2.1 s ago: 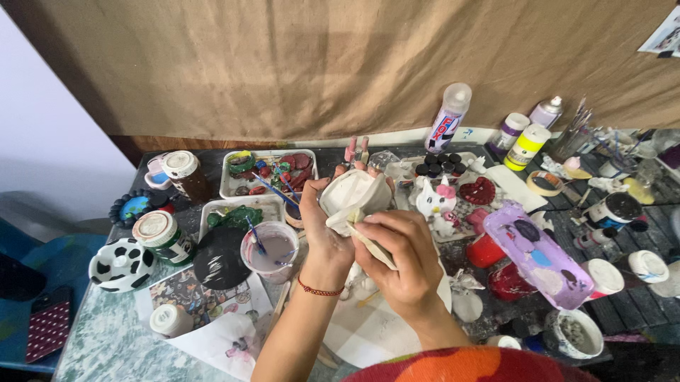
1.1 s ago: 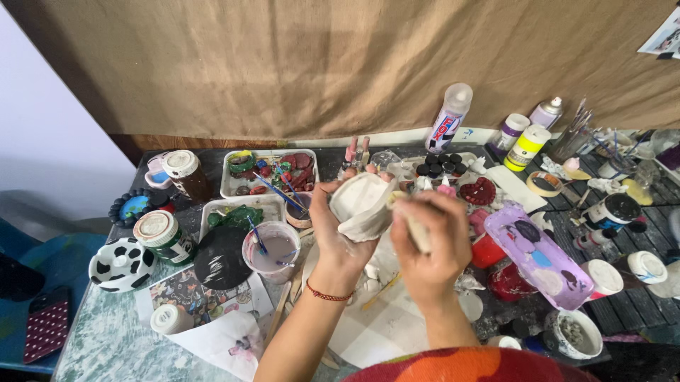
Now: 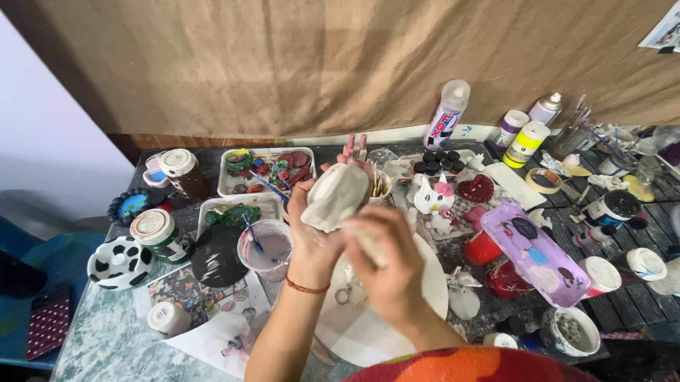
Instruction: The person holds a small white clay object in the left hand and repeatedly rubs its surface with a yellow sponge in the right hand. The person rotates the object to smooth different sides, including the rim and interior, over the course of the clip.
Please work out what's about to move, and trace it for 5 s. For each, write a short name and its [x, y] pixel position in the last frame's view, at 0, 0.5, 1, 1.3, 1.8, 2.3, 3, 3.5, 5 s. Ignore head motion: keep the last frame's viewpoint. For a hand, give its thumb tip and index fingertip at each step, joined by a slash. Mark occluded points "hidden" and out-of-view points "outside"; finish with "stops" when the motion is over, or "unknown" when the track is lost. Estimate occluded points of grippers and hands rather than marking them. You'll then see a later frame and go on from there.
small white clay dish: [337, 196] [339, 199] [345, 202] [361, 208] [360, 206] [354, 195] [382, 180] [391, 181] [384, 179]
round yellow sponge: [368, 243] [365, 239] [390, 234] [424, 213] [420, 223] [370, 238] [428, 206] [429, 211] [439, 213]
left hand: [312, 183]/[324, 168] [319, 182]/[329, 169] [324, 171]/[339, 168] [339, 173]/[358, 170] [338, 170]/[360, 169] [321, 172]/[354, 153] [374, 183]/[380, 146] [380, 181]/[389, 149] [375, 194]/[382, 152]
right hand: [345, 238]/[352, 223] [353, 236]/[358, 222] [374, 227]/[382, 215] [407, 202]/[418, 190] [401, 211]/[412, 201] [357, 234]/[363, 219] [409, 196]/[421, 186] [412, 201]/[423, 191] [401, 211]/[431, 202]

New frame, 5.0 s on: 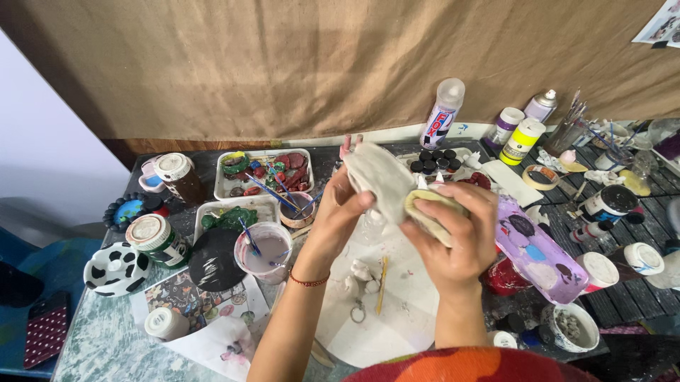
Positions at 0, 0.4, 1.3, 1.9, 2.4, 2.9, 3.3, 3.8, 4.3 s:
small white clay dish: [379, 180] [390, 213] [385, 226] [377, 209] [386, 229] [386, 235] [378, 228] [372, 215] [375, 218]
round yellow sponge: [433, 213] [444, 201] [450, 219] [476, 212] [446, 217] [432, 221] [416, 223] [423, 229] [427, 221]
left hand: [370, 195]/[377, 153] [404, 227]/[393, 194] [401, 221]/[400, 198] [389, 210]/[383, 192] [390, 233]/[412, 203] [392, 235]/[408, 213] [388, 226]/[388, 203] [380, 217]/[367, 193] [373, 218]/[370, 189]
right hand: [396, 212]/[426, 203] [410, 205]/[435, 188] [423, 219]/[434, 210] [491, 222]/[473, 200] [435, 226]/[459, 207] [418, 229]/[446, 215] [401, 223]/[420, 210] [410, 231]/[416, 209] [414, 220]/[431, 199]

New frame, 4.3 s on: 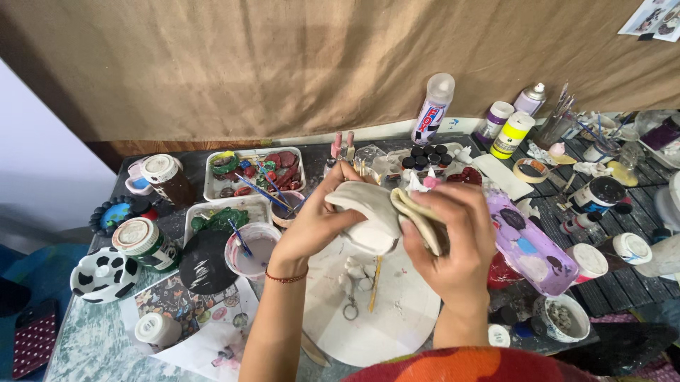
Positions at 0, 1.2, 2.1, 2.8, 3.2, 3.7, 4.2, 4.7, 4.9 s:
small white clay dish: [367, 216] [372, 184] [363, 201] [354, 204] [350, 188] [358, 205] [354, 197] stops
round yellow sponge: [419, 219] [452, 185] [407, 191] [405, 188] [390, 216] [403, 189] [419, 220] [406, 196] [405, 205]
left hand: [365, 216]/[361, 187] [371, 173]/[378, 176] [360, 187]/[359, 155] [344, 204]/[348, 163] [346, 187]/[354, 162] [357, 204]/[360, 155] [358, 193]/[360, 144] [359, 189]/[353, 145] [359, 189]/[354, 145]
right hand: [405, 217]/[421, 196] [446, 183]/[450, 162] [406, 203]/[396, 173] [404, 202]/[391, 172] [380, 239]/[365, 224] [406, 211]/[388, 183] [421, 243]/[402, 231] [408, 214]/[385, 200] [406, 228]/[385, 218]

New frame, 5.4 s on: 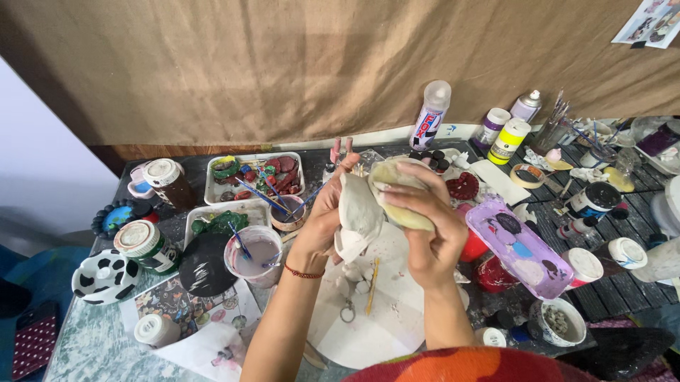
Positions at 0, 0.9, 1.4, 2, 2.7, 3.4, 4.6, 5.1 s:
small white clay dish: [358, 215] [355, 212] [357, 202] [367, 196] [353, 187] [335, 177] [308, 171] [321, 174]
round yellow sponge: [404, 194] [403, 203] [408, 200] [427, 193] [418, 188] [394, 204] [348, 224] [367, 206]
left hand: [362, 205]/[360, 155] [361, 207]/[364, 155] [362, 196]/[364, 156] [370, 181]/[369, 155] [354, 170]/[335, 143] [329, 161]/[305, 142] [305, 160]/[288, 142] [321, 164]/[321, 140]
right hand: [406, 215]/[389, 195] [397, 222]/[379, 207] [386, 212]/[376, 199] [398, 204]/[391, 188] [406, 204]/[389, 176] [393, 218]/[368, 200] [339, 253]/[325, 230] [351, 229]/[336, 204]

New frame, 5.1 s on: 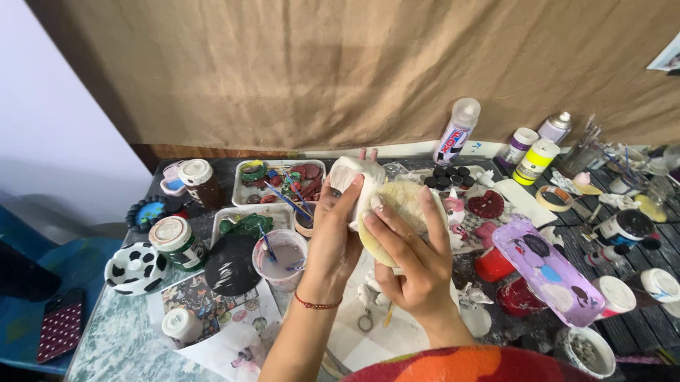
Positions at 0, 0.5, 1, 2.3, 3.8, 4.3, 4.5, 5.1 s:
small white clay dish: [356, 188] [343, 188] [352, 193] [350, 192] [331, 184] [355, 183] stops
round yellow sponge: [402, 222] [378, 245] [413, 289] [393, 264] [449, 213] [398, 213] [398, 221] [396, 227]
left hand: [358, 178]/[357, 155] [344, 183]/[350, 167] [344, 177]/[326, 159] [347, 180]/[341, 161] [327, 175]/[323, 164] [356, 177]/[359, 161] [355, 180]/[358, 165] [349, 177]/[352, 164]
right hand: [383, 243]/[372, 218] [374, 268]/[354, 251] [423, 267]/[426, 243] [402, 255]/[421, 246] [468, 189]/[437, 182] [383, 235]/[384, 218] [391, 245]/[382, 236] [386, 241]/[368, 232]

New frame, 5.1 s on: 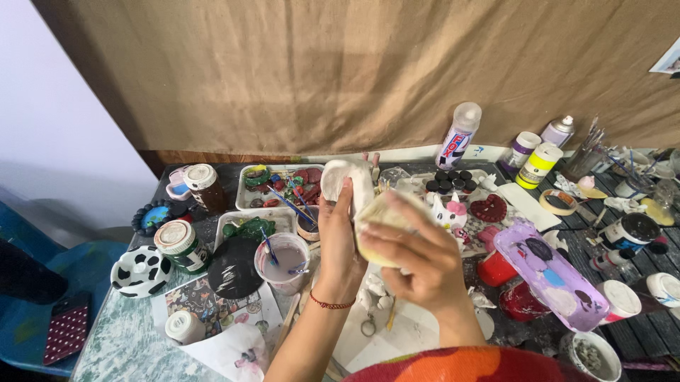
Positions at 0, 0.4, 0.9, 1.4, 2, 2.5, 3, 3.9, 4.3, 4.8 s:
small white clay dish: [348, 188] [347, 189] [379, 184] [363, 184] [342, 201] [216, 201] [239, 198] [354, 205] [397, 236] [417, 252]
round yellow sponge: [392, 228] [406, 209] [440, 195] [424, 197] [421, 196] [293, 235] [292, 238] [445, 207] [454, 226] [466, 240]
left hand: [345, 179]/[349, 167] [345, 180]/[339, 168] [373, 192]/[377, 168] [318, 175]/[372, 150] [308, 179]/[333, 157] [161, 193]/[188, 175] [193, 189]/[225, 176] [317, 188]/[357, 164] [354, 193]/[419, 202] [396, 220]/[449, 224]
right hand: [382, 242]/[364, 234] [397, 234]/[379, 214] [447, 217]/[430, 188] [428, 215]/[415, 187] [429, 192]/[436, 176] [297, 234]/[287, 221] [295, 238]/[286, 231] [464, 228]/[453, 193] [447, 254]/[444, 228] [462, 271]/[437, 239]

